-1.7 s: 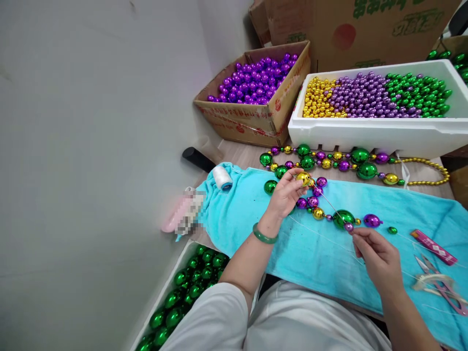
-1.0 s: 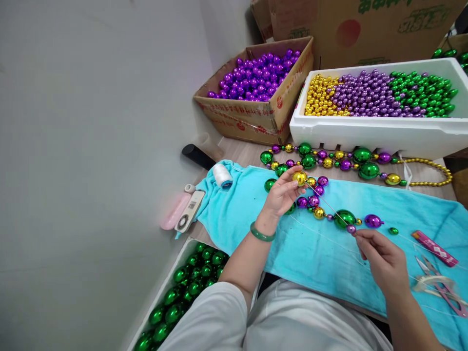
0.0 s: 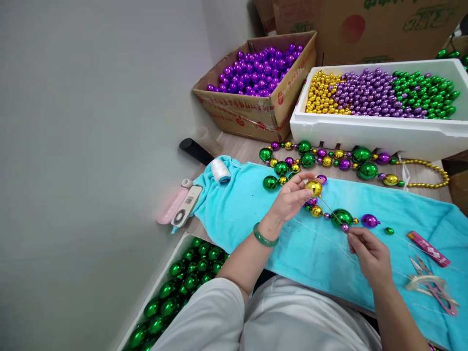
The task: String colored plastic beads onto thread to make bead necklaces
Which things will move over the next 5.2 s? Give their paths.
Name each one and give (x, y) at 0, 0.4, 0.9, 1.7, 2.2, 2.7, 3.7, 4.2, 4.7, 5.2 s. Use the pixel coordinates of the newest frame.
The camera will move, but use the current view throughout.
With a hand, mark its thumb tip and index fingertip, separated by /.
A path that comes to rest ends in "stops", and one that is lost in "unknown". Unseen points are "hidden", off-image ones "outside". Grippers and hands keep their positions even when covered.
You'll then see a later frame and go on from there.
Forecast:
long beading needle with thread: (333, 213) (337, 209) (346, 211) (375, 196) (376, 197) (369, 193) (327, 197) (334, 193) (361, 187) (356, 193)
small lilac bead: (344, 227) (348, 226) (355, 225) (387, 227) (394, 225) (388, 226) (347, 226) (345, 227) (368, 225) (370, 230)
medium gold bead: (314, 188) (325, 190) (337, 194) (382, 216) (386, 214) (378, 211) (337, 213) (343, 216) (365, 212) (364, 215)
small green bead: hidden hidden hidden hidden hidden (371, 155) (310, 172) (335, 203) (363, 200) (359, 202)
medium purple bead: (322, 179) (322, 179) (322, 179) (322, 179) (322, 179) (322, 179) (322, 179) (322, 179) (322, 182) (332, 170)
left hand: (314, 193)/(314, 177) (326, 197)/(324, 177) (343, 207)/(340, 185) (413, 95)/(415, 98) (413, 89)/(413, 87) (372, 151)/(378, 151) (309, 175)/(306, 167) (342, 209)/(335, 196) (334, 191)/(334, 185) (340, 165)/(336, 167)
right hand: (349, 235)/(346, 234) (351, 231)/(348, 232) (357, 231)/(353, 230) (392, 231)/(385, 231) (400, 229)/(390, 231) (392, 235)/(386, 233) (351, 235)/(348, 234) (344, 231)/(346, 233) (368, 232)/(371, 231) (371, 237)/(371, 237)

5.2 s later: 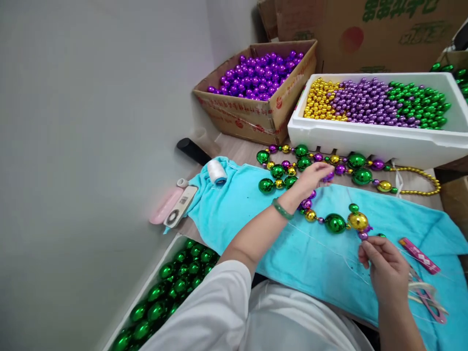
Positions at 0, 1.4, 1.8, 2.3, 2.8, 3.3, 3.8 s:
long beading needle with thread: (351, 199) (332, 202) (336, 206) hidden hidden hidden hidden
small lilac bead: (363, 236) (347, 231) (347, 233) hidden hidden hidden hidden
medium gold bead: (358, 221) (339, 218) (343, 222) (345, 226) stops
small green bead: (354, 208) (334, 206) (338, 211) (343, 217) (342, 218) (342, 220) hidden
medium purple bead: (328, 175) (324, 184) (328, 190) (337, 201) (336, 202) (335, 203) (340, 207)
left hand: (336, 171)/(332, 172) (325, 179)/(319, 174) (328, 189)/(326, 178) (342, 209)/(337, 188) (339, 210)/(337, 192) (337, 210)/(338, 193) (341, 212)/(344, 198)
right hand: (364, 243)/(365, 243) (349, 238)/(349, 241) (348, 239)/(348, 240) stops

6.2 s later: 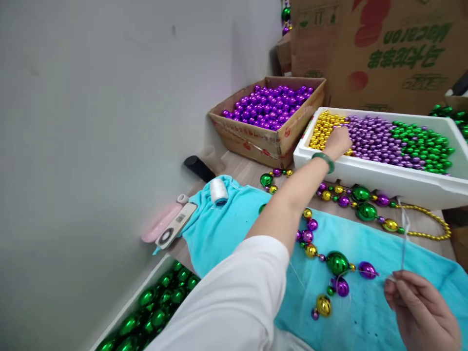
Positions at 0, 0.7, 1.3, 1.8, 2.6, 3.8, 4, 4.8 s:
long beading needle with thread: (404, 249) (344, 256) (347, 260) (355, 257) (320, 265) (337, 267) (338, 266) hidden
small gold bead: hidden (324, 216) (337, 233) (365, 286) (342, 299) (357, 300) (361, 304) (348, 296)
large green bead: (267, 218) (267, 218) (267, 218) (268, 216) (284, 233) (310, 239) (312, 239) (337, 295)
left hand: (349, 143)/(353, 142) (321, 214)/(325, 208) (328, 241)/(326, 209) (275, 221)/(271, 206) (278, 219)/(290, 213) (304, 225)/(306, 215) (302, 220)/(312, 218) (346, 300)/(336, 262)
right hand: (397, 285)/(396, 277) (364, 305)/(359, 300) (365, 305)/(361, 299) (365, 299)/(366, 293) (348, 312)/(344, 309) (361, 312)/(359, 312) (367, 320)/(365, 320) (350, 308)/(349, 304)

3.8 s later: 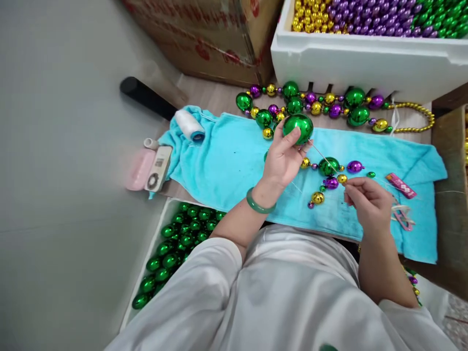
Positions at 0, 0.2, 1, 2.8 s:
large green bead: (298, 130) (300, 129) (328, 162) hidden
left hand: (290, 124)/(291, 115) (287, 119)/(299, 116) (335, 170)/(325, 147) (262, 189)/(273, 182)

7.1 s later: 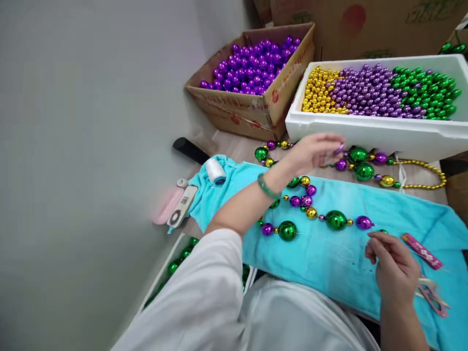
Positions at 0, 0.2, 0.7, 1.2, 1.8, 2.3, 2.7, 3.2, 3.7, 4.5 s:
long beading needle with thread: (344, 206) (329, 208) (317, 213) (315, 214) (325, 212) (326, 211) (355, 214) (402, 212) (346, 210) (331, 213)
small lilac bead: (339, 149) (304, 181) (294, 188) (289, 190) (337, 235) (339, 234) (358, 232) (406, 235) (359, 235) (347, 239)
medium gold bead: (279, 182) (279, 182) (279, 182) (279, 182) (279, 182) (278, 181) (339, 190) (371, 190) (329, 177) (307, 184)
left hand: (342, 144)/(345, 140) (302, 180)/(305, 175) (291, 188)/(293, 181) (288, 192)/(289, 180) (275, 182)/(277, 178) (282, 187)/(282, 180) (301, 179)/(306, 177) (372, 203)/(379, 194) (332, 173)/(334, 165) (296, 174)/(312, 183)
right hand: (372, 241)/(370, 235) (347, 244)/(343, 240) (337, 248)/(333, 244) (335, 248)/(332, 245) (339, 243)/(337, 241) (342, 243)/(339, 240) (359, 242)/(358, 239) (406, 245)/(403, 242) (365, 247)/(361, 245) (352, 251)/(349, 249)

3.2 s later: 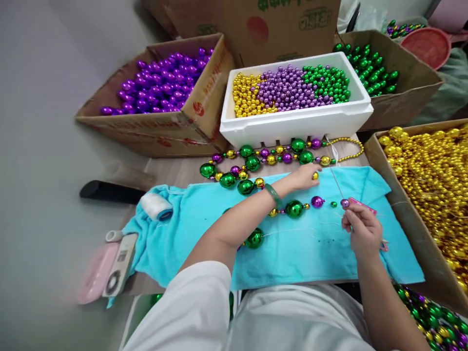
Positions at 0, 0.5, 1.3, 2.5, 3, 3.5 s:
long beading needle with thread: (338, 186) (298, 200) (286, 208) (295, 212) hidden hidden
small lilac bead: (345, 204) (313, 219) (305, 226) (304, 223) hidden hidden
medium gold bead: (315, 175) (270, 176) (252, 190) (268, 207) (284, 223) (389, 286)
left hand: (319, 186)/(322, 177) (271, 172)/(273, 164) (239, 183)/(257, 187) (275, 216)/(271, 196) (294, 240)/(290, 210) (400, 312)/(399, 275)
right hand: (347, 212)/(346, 210) (319, 227)/(317, 227) (310, 235)/(309, 234) (307, 229)/(305, 228) (306, 227)/(303, 227) (319, 232)/(301, 235)

